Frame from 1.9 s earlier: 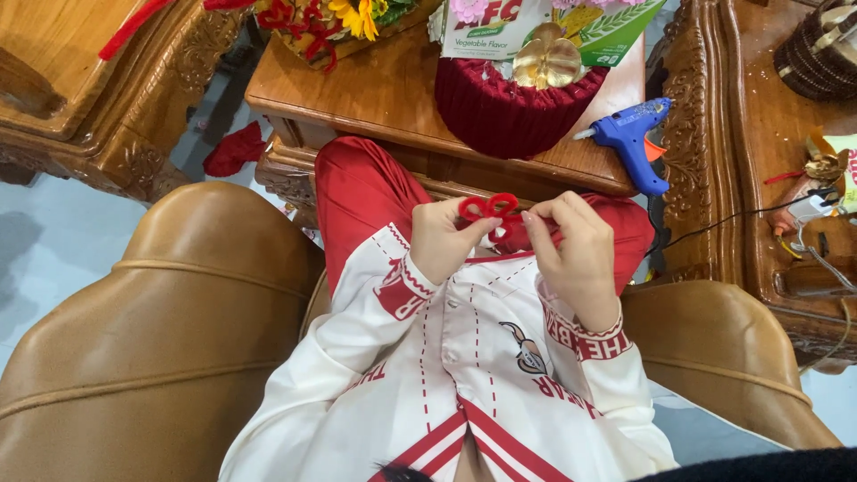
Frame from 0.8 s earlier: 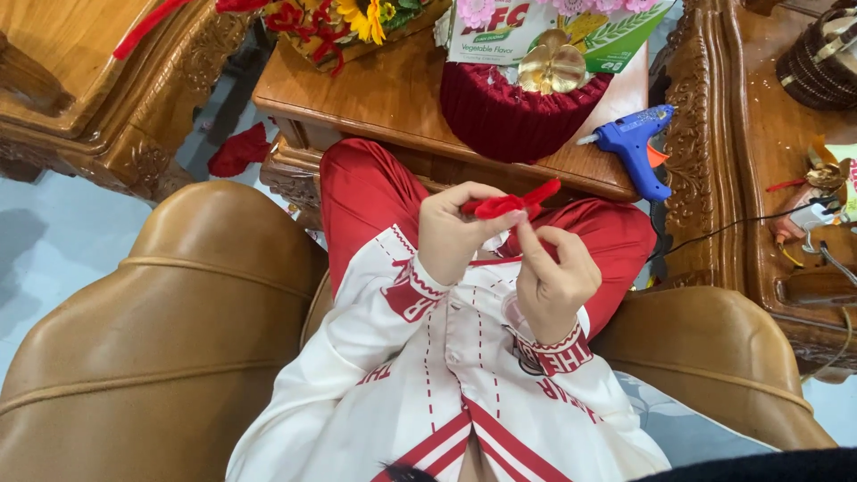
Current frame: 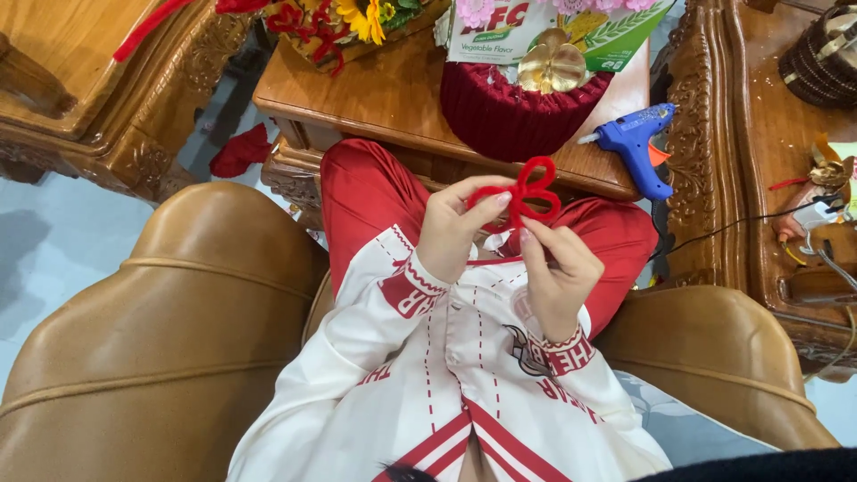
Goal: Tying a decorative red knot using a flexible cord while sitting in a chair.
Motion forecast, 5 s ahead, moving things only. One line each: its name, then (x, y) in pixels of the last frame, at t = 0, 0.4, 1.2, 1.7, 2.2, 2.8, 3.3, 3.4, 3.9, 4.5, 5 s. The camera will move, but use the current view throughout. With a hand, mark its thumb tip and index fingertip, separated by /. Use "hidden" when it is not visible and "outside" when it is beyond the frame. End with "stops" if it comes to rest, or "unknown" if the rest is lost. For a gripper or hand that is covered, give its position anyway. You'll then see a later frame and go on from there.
red fuzzy cord knot: (518, 197) (510, 202) (520, 204) (519, 221) (520, 214) (500, 212) (491, 208) (487, 197) (501, 197) (531, 212) (530, 217)
left hand: (509, 196)/(509, 177) (509, 199)/(506, 195) (514, 204)/(510, 193) (511, 232)/(514, 207) (521, 231)/(519, 207) (489, 213)/(486, 207) (482, 209)/(478, 205) (481, 197)/(474, 197) (498, 199)/(493, 197) (514, 229)/(514, 214) (517, 231)/(518, 216)
right hand: (521, 228)/(520, 217) (515, 230)/(514, 223) (532, 219)/(534, 218) (547, 216)/(550, 215) (548, 209)/(553, 207) (567, 205)/(564, 205) (566, 190)/(565, 196) (564, 189)/(561, 191) (547, 197)/(557, 181) (533, 211)/(531, 204) (536, 221)/(536, 215)

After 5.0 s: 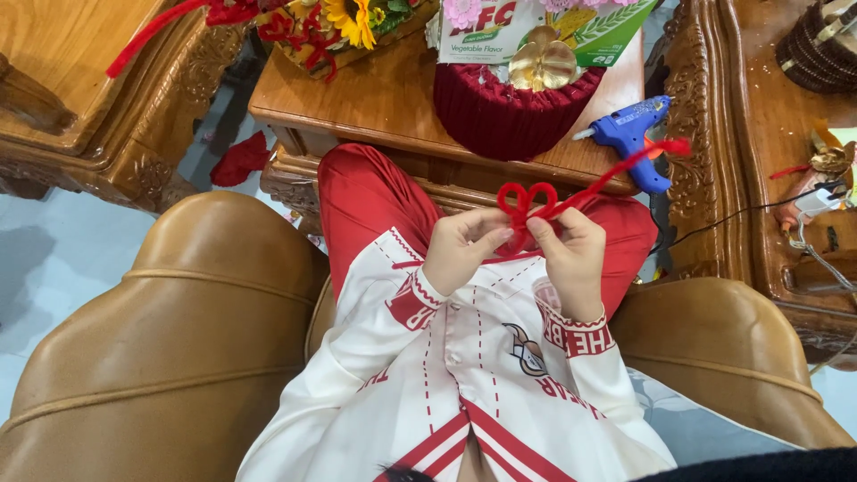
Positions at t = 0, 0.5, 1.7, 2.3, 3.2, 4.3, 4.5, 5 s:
red fuzzy cord knot: (524, 216) (519, 218) (518, 244) (525, 215) (517, 220) (519, 205) stops
left hand: (511, 230)/(512, 215) (518, 228)/(513, 215) (521, 246)/(510, 202) (519, 242)/(505, 203) (507, 223)/(504, 209) (512, 203)/(507, 192) stops
right hand: (530, 219)/(530, 213) (531, 222)/(532, 213) (585, 195)/(586, 191) (594, 211)/(582, 200) (570, 212)/(560, 194) (565, 214)/(561, 197) (549, 220)/(543, 214) (545, 230)/(534, 234)

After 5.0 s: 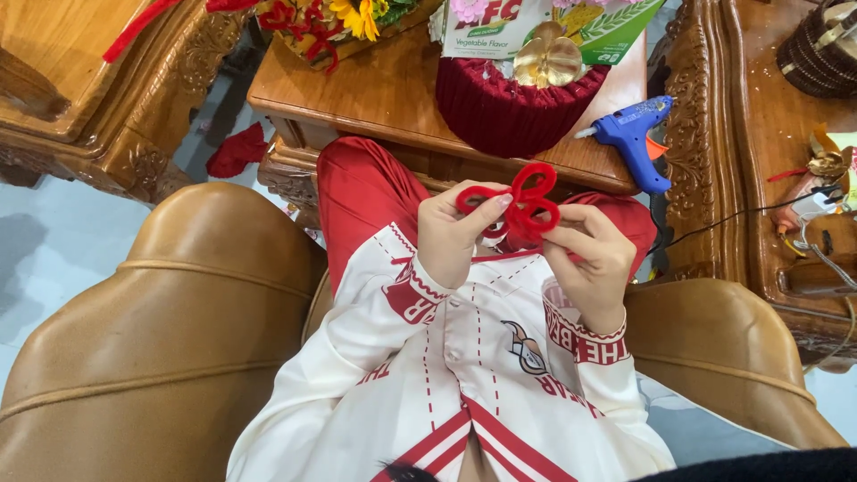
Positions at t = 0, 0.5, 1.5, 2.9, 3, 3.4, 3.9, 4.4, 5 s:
red fuzzy cord knot: (518, 202) (522, 203) (531, 215) (507, 207) (505, 207) (507, 206) (512, 206) (524, 216) (527, 207)
left hand: (510, 198)/(506, 188) (513, 199)/(509, 188) (524, 211)/(524, 200) (478, 190)/(484, 195) (474, 188)/(482, 191) (461, 185)/(473, 186) (470, 184)/(480, 183) (498, 207)/(482, 188) (512, 214)/(503, 204)
right hand: (548, 228)/(537, 232) (592, 206)/(578, 190) (556, 251)/(559, 197) (529, 218)/(549, 194) (527, 221)/(546, 198) (535, 222)/(543, 199) (529, 225)/(537, 203) (537, 213)/(543, 210) (531, 219)/(562, 208)

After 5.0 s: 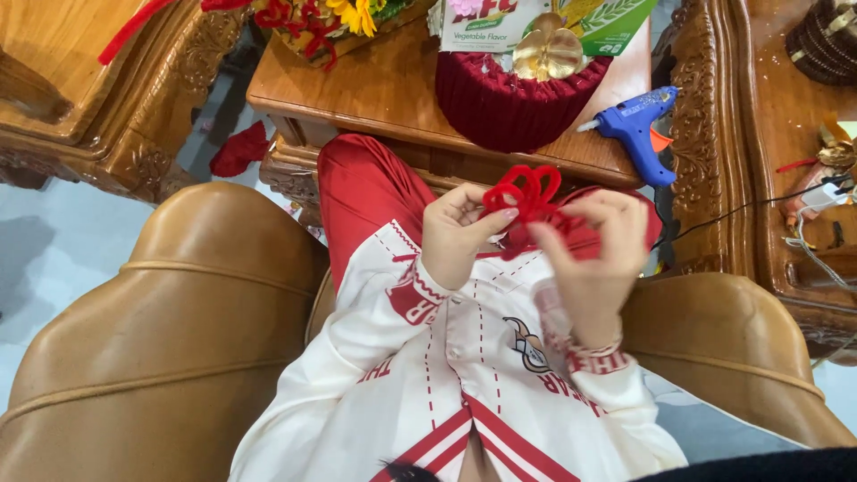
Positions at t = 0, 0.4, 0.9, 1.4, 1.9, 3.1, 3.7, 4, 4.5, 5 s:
red fuzzy cord knot: (528, 205) (525, 210) (544, 211) (543, 218) (536, 218) (537, 223) (536, 223) (530, 225) (532, 223) (531, 231)
left hand: (513, 213)/(504, 202) (495, 208)/(504, 225) (503, 217)/(508, 199) (507, 229)/(509, 202) (510, 220)/(516, 214) (504, 217)/(511, 241) (505, 209)/(498, 233) (514, 216)/(504, 233) (506, 216)/(502, 197) (514, 221)/(516, 196)
right hand: (531, 217)/(563, 206) (527, 220)/(534, 207) (543, 219)/(557, 221) (566, 215)/(575, 219) (540, 228)/(547, 220) (544, 230)/(554, 235) (541, 230)/(551, 238) (534, 235)/(547, 239) (531, 235)/(544, 238) (533, 230)/(584, 206)

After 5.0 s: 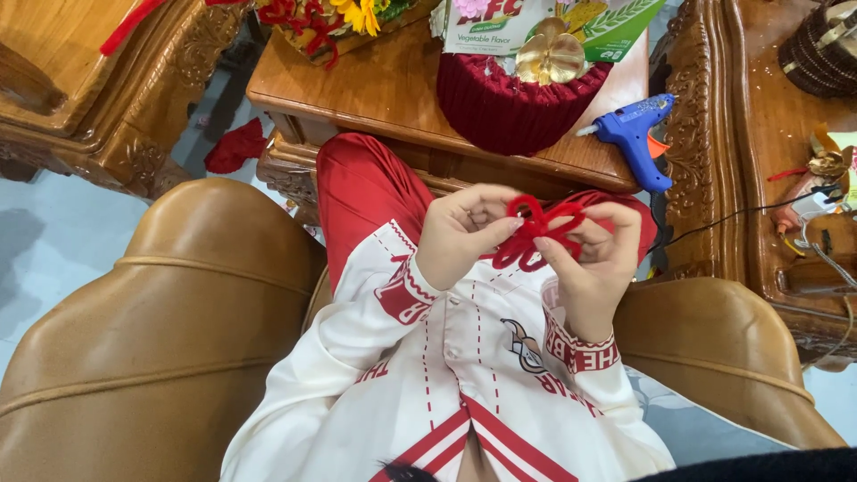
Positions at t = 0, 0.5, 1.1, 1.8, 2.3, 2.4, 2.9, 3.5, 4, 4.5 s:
red fuzzy cord knot: (536, 232) (545, 226) (550, 215) (531, 215) (538, 208) (536, 209) (537, 209) (540, 204) (540, 210) (539, 213)
left hand: (518, 221)/(521, 197) (534, 235)/(533, 220) (513, 219)/(515, 197) (511, 207)/(514, 183) (509, 217)/(496, 202) (516, 222)/(507, 210) (503, 210)/(498, 202) (502, 207)/(498, 189) (511, 215)/(494, 207) (510, 217)/(500, 198)
right hand: (538, 230)/(589, 208) (543, 228)/(602, 206) (554, 215)/(600, 206) (538, 213)/(579, 201) (540, 209)/(585, 208) (537, 209)/(581, 208) (546, 213)/(581, 206) (547, 216)/(562, 219) (549, 224)/(561, 233) (536, 233)/(545, 245)

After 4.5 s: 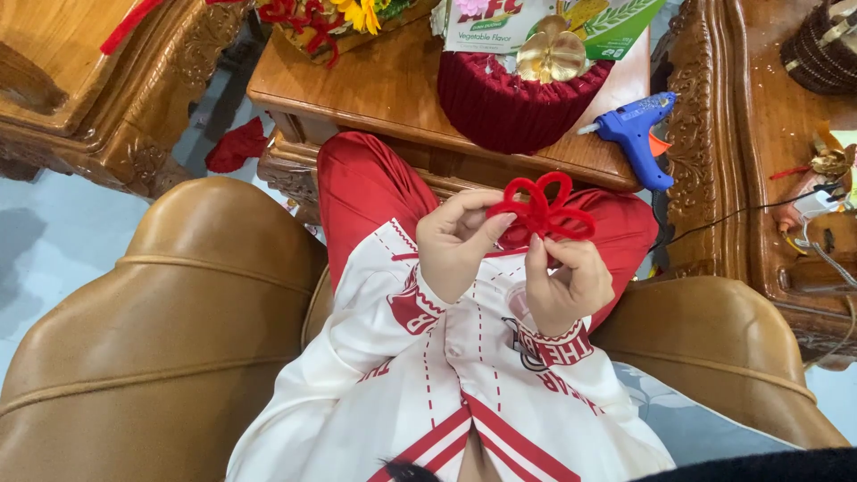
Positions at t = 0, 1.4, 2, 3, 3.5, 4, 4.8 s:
red fuzzy cord knot: (540, 213) (535, 213) (525, 224) (521, 215) (517, 215) (509, 217) (506, 227)
left hand: (511, 217)/(501, 198) (513, 215)/(514, 193) (509, 206)/(516, 197) (519, 232)/(516, 193) (510, 213)/(514, 205) (507, 218)/(501, 209) (512, 236)/(506, 221)
right hand: (537, 233)/(546, 245) (546, 216)/(580, 207) (524, 231)/(532, 212) (526, 215)/(522, 215) (522, 216)/(524, 218) (515, 215)/(515, 217) (540, 236)/(542, 229)

